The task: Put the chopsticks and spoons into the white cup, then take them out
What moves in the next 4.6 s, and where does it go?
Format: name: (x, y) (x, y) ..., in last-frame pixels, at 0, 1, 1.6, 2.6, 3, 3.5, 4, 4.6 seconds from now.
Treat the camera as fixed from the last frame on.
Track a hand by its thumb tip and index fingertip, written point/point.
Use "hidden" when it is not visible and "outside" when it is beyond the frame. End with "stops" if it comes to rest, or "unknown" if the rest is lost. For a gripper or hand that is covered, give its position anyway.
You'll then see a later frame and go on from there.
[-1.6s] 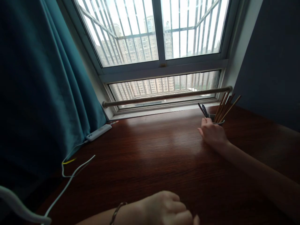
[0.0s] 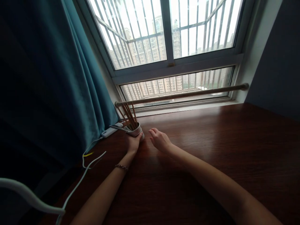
white cup: (136, 132) (131, 136) hidden (128, 135) stops
pair of metal spoons: (121, 128) (117, 132) (116, 127) (149, 141) (149, 144) (151, 145) stops
white ceramic spoon: hidden hidden hidden hidden hidden (125, 116) (144, 144) (145, 146)
bunch of wooden chopsticks: (129, 116) (118, 118) (124, 118) stops
left hand: (136, 131)/(132, 129) (124, 131)/(119, 130) (117, 129)/(118, 130) (122, 126)/(119, 127) (123, 125)/(120, 127) (122, 106)/(117, 108) (147, 130)/(145, 129) (151, 133)/(149, 132)
right hand: (151, 137)/(149, 132) (149, 140)/(150, 142) (120, 130)/(121, 131) (148, 129)/(151, 132) (149, 135)/(153, 135) (150, 135)/(154, 135) stops

